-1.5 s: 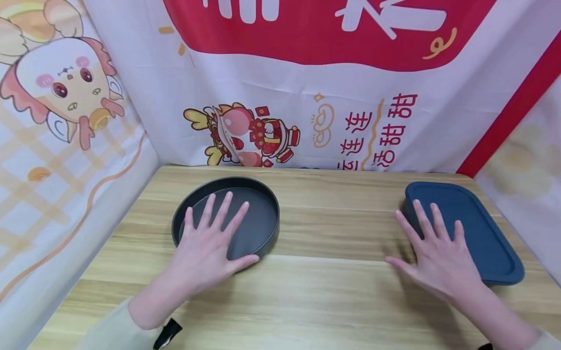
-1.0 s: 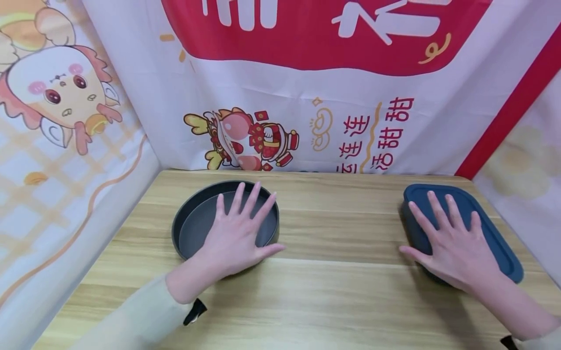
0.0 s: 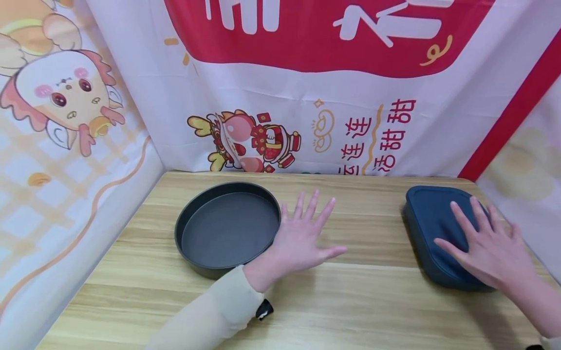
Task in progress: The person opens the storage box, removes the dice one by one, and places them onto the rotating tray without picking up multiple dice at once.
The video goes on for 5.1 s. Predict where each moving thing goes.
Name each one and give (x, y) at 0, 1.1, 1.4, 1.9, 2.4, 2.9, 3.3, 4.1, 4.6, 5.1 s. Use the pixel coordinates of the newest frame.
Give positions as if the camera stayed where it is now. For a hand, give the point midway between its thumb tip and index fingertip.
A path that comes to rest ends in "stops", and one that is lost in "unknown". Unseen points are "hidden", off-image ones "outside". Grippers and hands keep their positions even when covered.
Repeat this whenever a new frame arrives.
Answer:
dark blue storage box: (456, 243) (456, 243) (456, 243) (450, 242) (446, 241) (431, 241) (422, 240) (393, 238) (375, 235) (358, 233)
dark blue box lid: (463, 234) (463, 234) (463, 234) (455, 233) (449, 234) (435, 233) (425, 232) (396, 230) (377, 227) (360, 226)
left hand: (336, 222) (361, 219) (374, 220) (399, 230) (410, 237) (403, 237) unknown
right hand: (439, 221) (479, 228) (479, 227) (476, 227) (470, 227) (455, 230) (447, 232) (420, 231) (401, 229) (383, 225)

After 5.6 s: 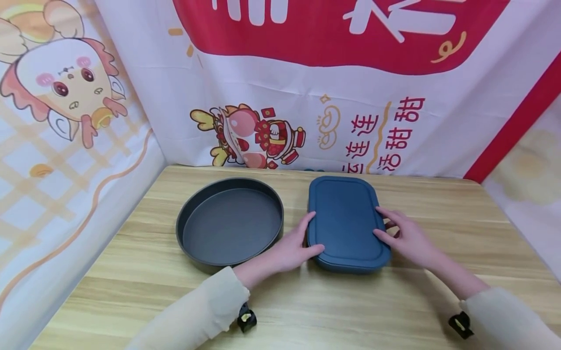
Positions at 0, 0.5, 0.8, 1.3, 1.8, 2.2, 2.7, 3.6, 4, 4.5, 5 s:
dark blue box lid: (347, 221) (340, 217) (341, 217) (340, 216) (340, 216) (340, 216) (340, 216) (340, 215) (342, 215) (343, 213) (346, 207)
left hand: (316, 225) (309, 221) (308, 221) (305, 232) stops
right hand: (370, 220) (363, 216) (363, 216) (359, 226) (341, 254) (337, 262) (336, 260) (337, 257) (340, 257) (342, 251) (351, 237)

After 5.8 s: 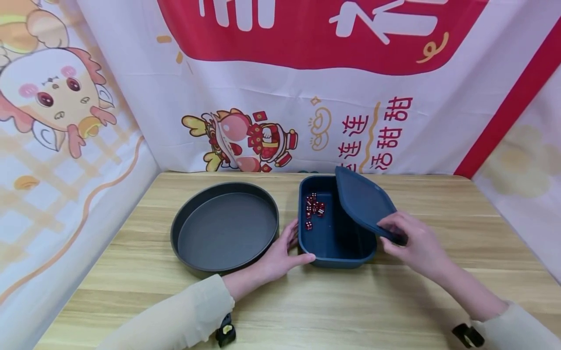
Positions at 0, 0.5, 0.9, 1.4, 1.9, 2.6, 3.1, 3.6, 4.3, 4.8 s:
dark blue box lid: (368, 204) (389, 205) (399, 200) (420, 199) (436, 199) (442, 206) (432, 219) (426, 228) stops
right hand: (376, 232) (393, 224) (400, 217) (429, 210) (461, 213) (470, 228) (467, 244) (461, 254) (447, 242) (421, 229)

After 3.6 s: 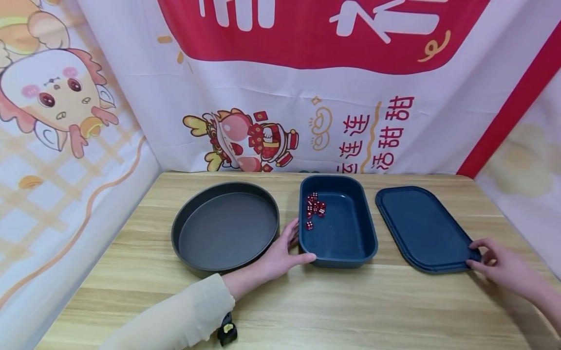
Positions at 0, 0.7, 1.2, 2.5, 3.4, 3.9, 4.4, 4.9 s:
right hand: (463, 255) (448, 242) (421, 229) (359, 203) (325, 213) (318, 214) (316, 221) (317, 222)

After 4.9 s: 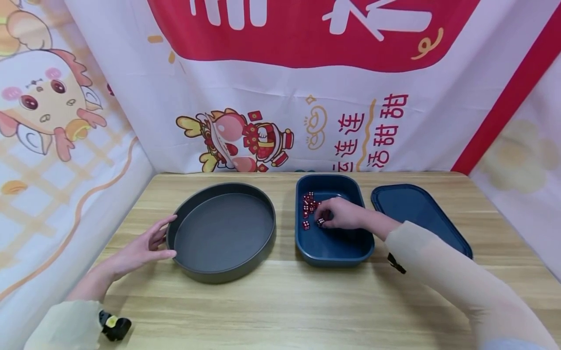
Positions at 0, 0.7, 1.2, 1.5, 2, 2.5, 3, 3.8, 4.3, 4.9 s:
red die with white pips: (321, 222) (286, 214) (247, 216) (234, 223) (223, 232) (228, 238) stops
right hand: (313, 222) (278, 217) (240, 218) (227, 224) (217, 233) (219, 231) (231, 221) (284, 212) (314, 209) (314, 209)

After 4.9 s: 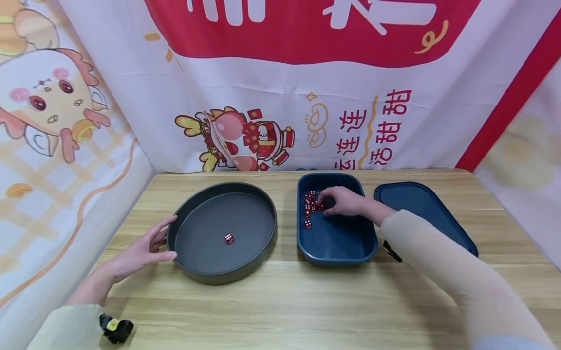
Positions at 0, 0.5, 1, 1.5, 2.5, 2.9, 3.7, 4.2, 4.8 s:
red die with white pips: (321, 207) (323, 211) (313, 199) (280, 191) (237, 220) (239, 227) (243, 231) stops
right hand: (316, 208) (317, 211) (308, 200) (274, 194) (232, 221) (234, 227) (250, 215) (280, 208) (305, 217)

